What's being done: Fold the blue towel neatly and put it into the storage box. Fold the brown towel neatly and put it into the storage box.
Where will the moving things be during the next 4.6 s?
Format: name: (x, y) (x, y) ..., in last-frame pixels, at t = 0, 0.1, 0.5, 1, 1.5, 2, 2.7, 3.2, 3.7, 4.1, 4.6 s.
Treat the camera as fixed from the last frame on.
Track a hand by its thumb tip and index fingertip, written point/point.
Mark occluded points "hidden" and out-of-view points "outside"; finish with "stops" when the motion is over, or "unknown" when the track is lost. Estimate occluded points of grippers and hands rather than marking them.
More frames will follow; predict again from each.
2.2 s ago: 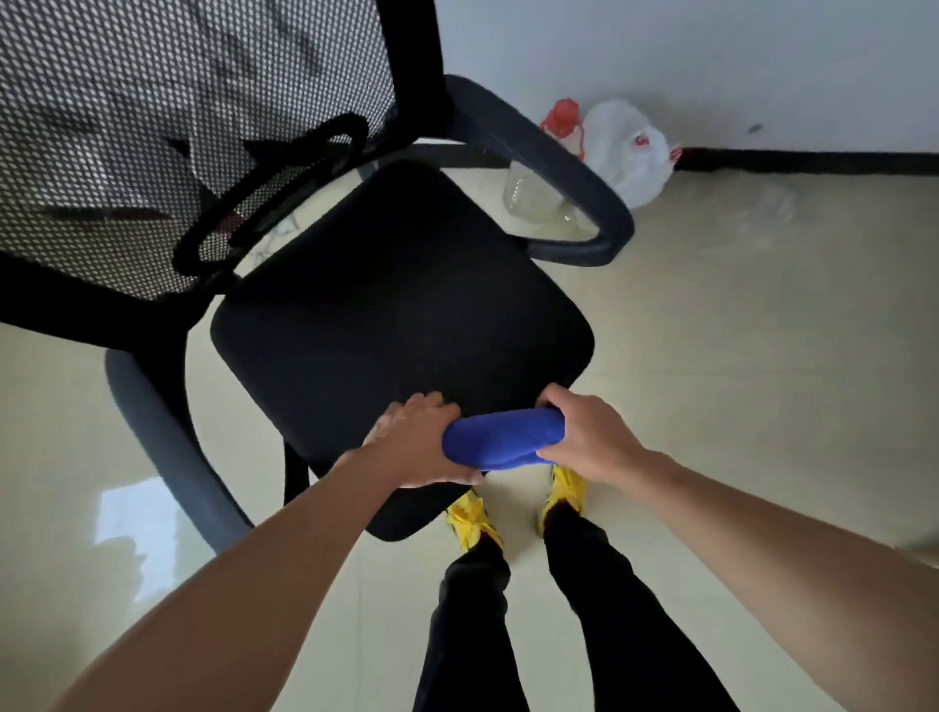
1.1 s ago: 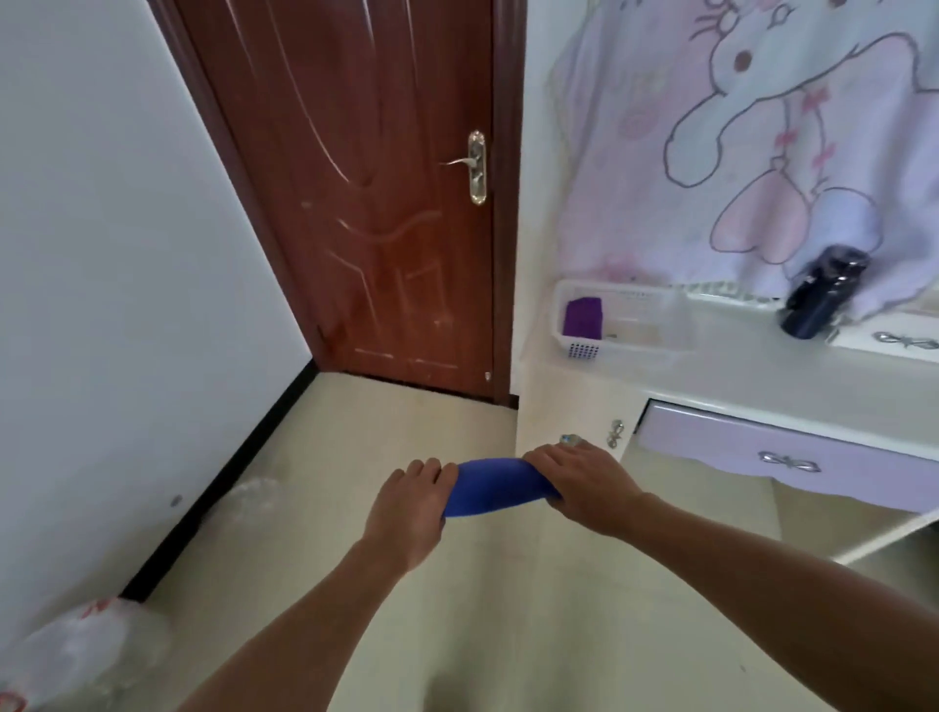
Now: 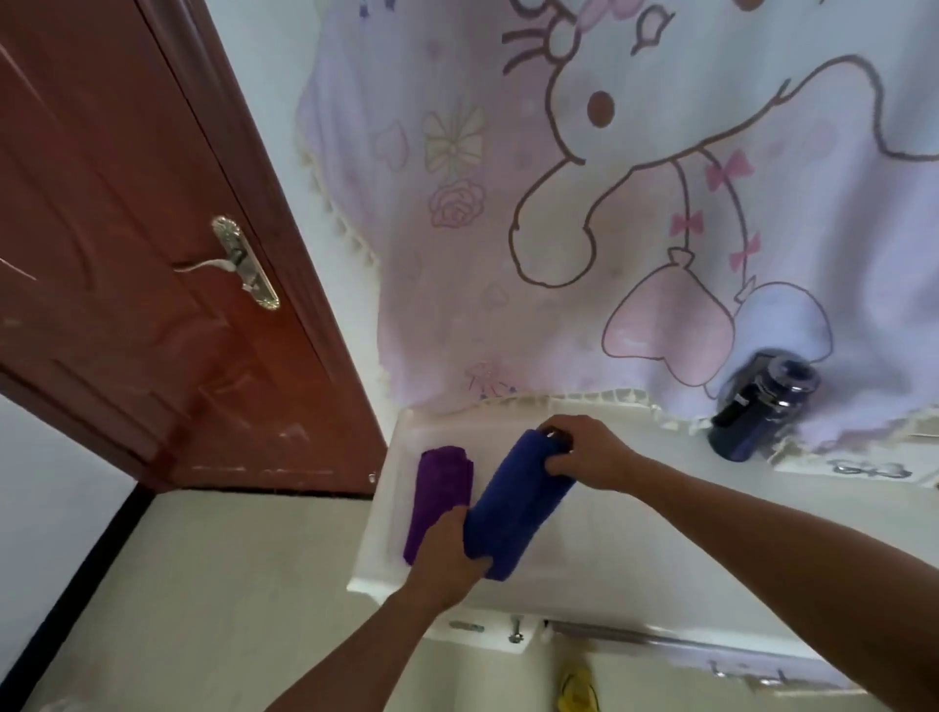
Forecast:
blue towel: (516, 502) (515, 481) (496, 492) (483, 497) (485, 506) (516, 512) hidden hidden hidden hidden hidden
left hand: (490, 563)/(485, 529) (495, 544)/(486, 517) (488, 544)/(471, 526) (474, 538)/(476, 528) (465, 542)/(467, 532) outside unknown
right hand: (549, 467)/(536, 441) (536, 441)/(523, 422) (506, 461)/(498, 464) (492, 458)/(480, 447) (496, 480)/(472, 462) outside unknown

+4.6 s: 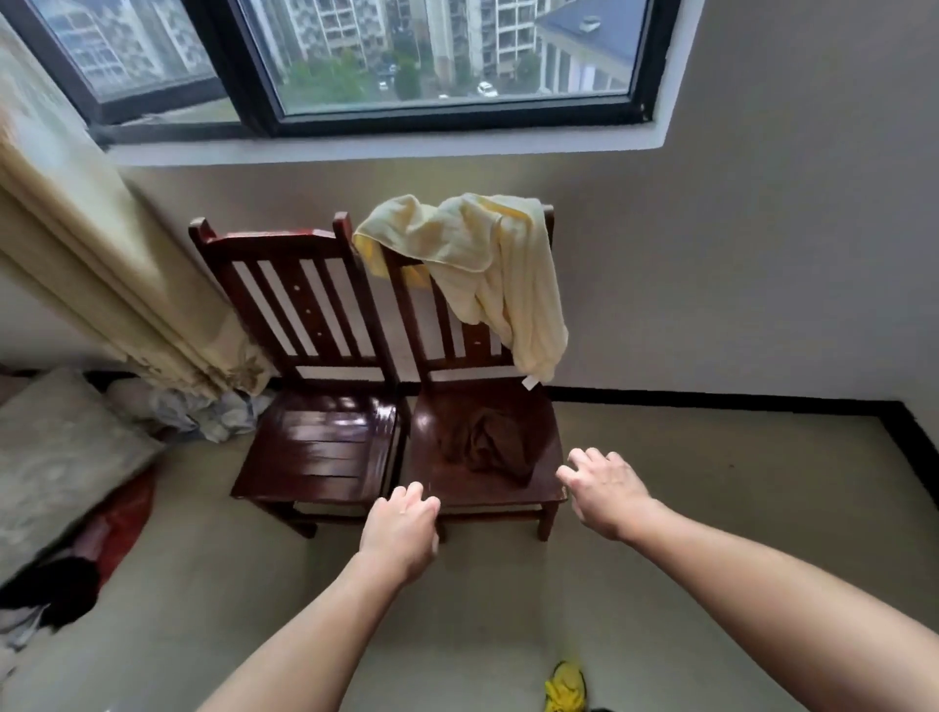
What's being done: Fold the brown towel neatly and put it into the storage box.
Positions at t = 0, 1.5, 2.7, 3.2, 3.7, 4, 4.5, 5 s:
brown towel: (490, 442) (480, 451) (414, 428) (383, 436) (390, 434) (395, 436) (375, 440) (348, 430)
left hand: (432, 522)/(428, 514) (439, 448)/(438, 453) (349, 400)/(354, 400) (294, 407)/(297, 414) (330, 441)/(320, 442) (338, 473)/(323, 476) (319, 481)/(311, 486) (296, 470)/(285, 477)
right hand: (576, 487)/(564, 475) (492, 432)/(496, 440) (460, 427)/(490, 414) (468, 413)/(465, 415) (459, 419)/(464, 415) (435, 449)/(437, 440) (339, 400)/(339, 400) (315, 391)/(318, 388)

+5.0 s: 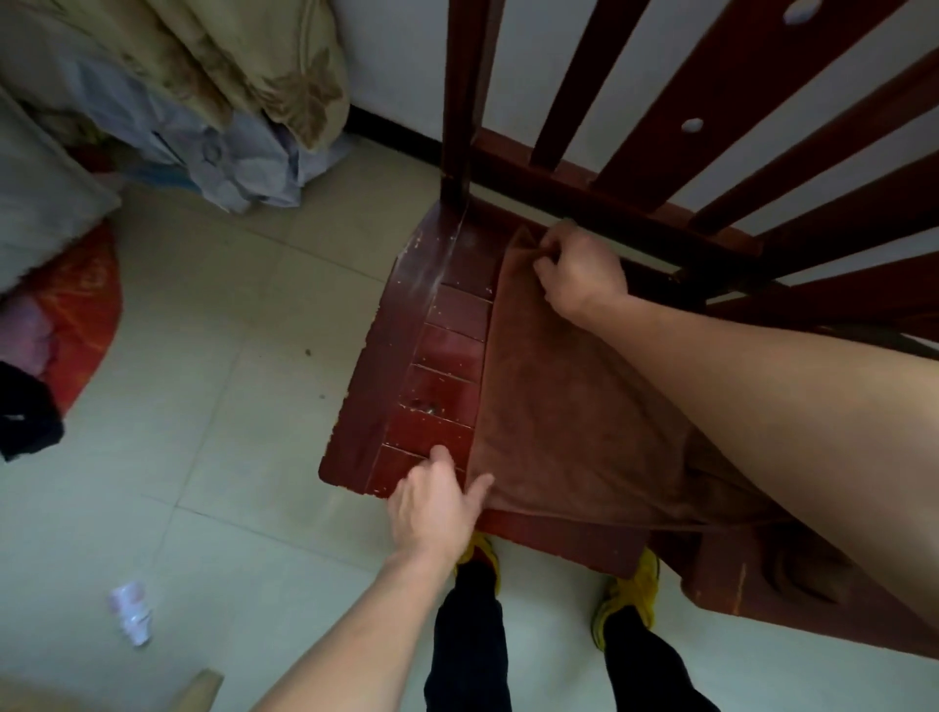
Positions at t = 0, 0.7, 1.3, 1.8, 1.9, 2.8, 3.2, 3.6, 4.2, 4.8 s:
brown towel: (638, 433) (643, 406) (639, 423) (699, 435) (691, 434) (717, 463) (725, 463) (709, 452) (726, 475) (770, 496)
left hand: (483, 469)/(449, 464) (504, 444)/(489, 432) (616, 527)/(617, 505) (685, 550)/(688, 519) (711, 544)/(712, 518) (770, 526)/(771, 490) (767, 517)/(769, 471) (768, 519)/(769, 461) (791, 551)/(807, 501) (830, 553)/(818, 520)
right hand: (540, 258)/(541, 247) (649, 413)/(649, 384) (833, 534)/(842, 548) outside (919, 534)/(923, 527) (938, 508)/outside outside outside outside outside

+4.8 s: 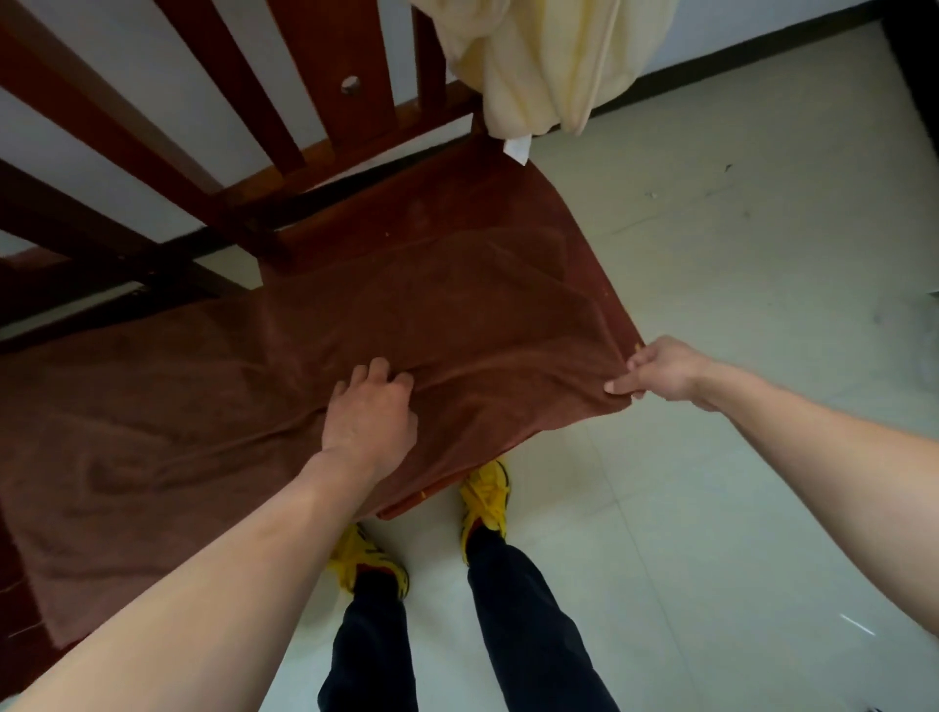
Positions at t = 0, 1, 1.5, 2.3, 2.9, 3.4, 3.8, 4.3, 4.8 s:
brown towel: (308, 411) (426, 364) (355, 348) (344, 359) (369, 349) (336, 380) (271, 402) (208, 401) (228, 408)
left hand: (411, 404)/(407, 379) (544, 164)/(542, 144) (480, 317)/(485, 297) (393, 376)/(384, 342) (286, 321)/(255, 294) (149, 425)/(91, 386) (92, 547)/(46, 506) outside outside
right hand: (604, 392)/(636, 386) (632, 327)/(641, 332) (649, 347)/(664, 337) (542, 151)/(560, 151) (462, 322)/(456, 268) (376, 391)/(369, 329) (180, 471)/(152, 409) (80, 485)/(81, 458) (140, 644)/(122, 624)

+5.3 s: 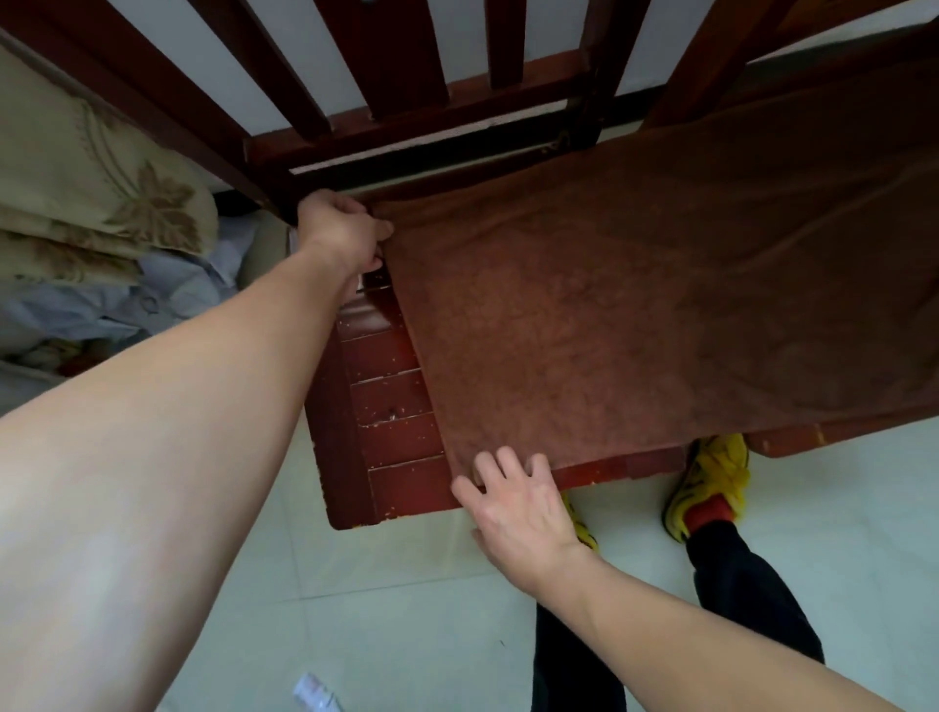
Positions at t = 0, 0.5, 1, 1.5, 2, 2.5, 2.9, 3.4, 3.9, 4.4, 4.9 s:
brown towel: (690, 286) (710, 299) outside outside outside outside outside outside outside outside (895, 274)
left hand: (384, 223)/(364, 207) (376, 216)/(350, 193) (613, 38)/(651, 9) outside outside outside outside outside (862, 396)/(837, 399) (784, 263)/(745, 255) (731, 151)/(709, 166)
right hand: (493, 540)/(473, 496) (509, 524)/(498, 507) (740, 536)/(726, 540) outside outside outside outside outside outside outside outside

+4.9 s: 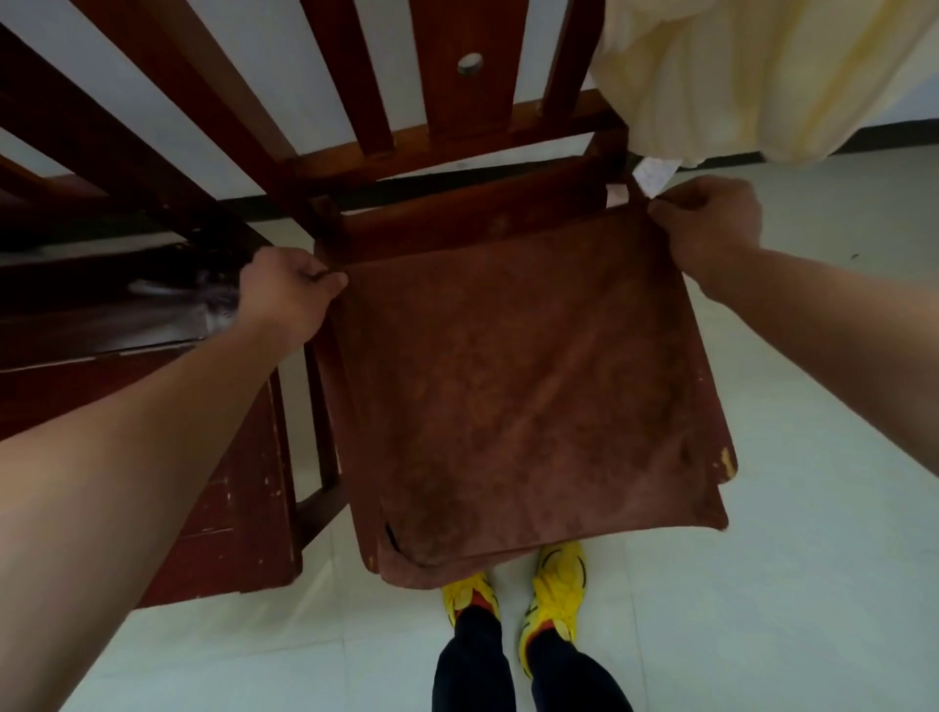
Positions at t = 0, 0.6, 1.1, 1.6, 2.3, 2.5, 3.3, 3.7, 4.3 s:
brown towel: (521, 389) (511, 407) (265, 674) outside outside (58, 484) (94, 472) (80, 487) outside
left hand: (340, 269)/(333, 278) (285, 314)/(280, 316) outside outside outside outside outside outside outside
right hand: (654, 202)/(657, 199) (653, 235)/(653, 241) (552, 485)/(549, 487) outside (168, 341)/(181, 345) (195, 295)/(205, 302) (282, 583)/(331, 554) (260, 608)/(283, 595) (187, 633)/(193, 645)

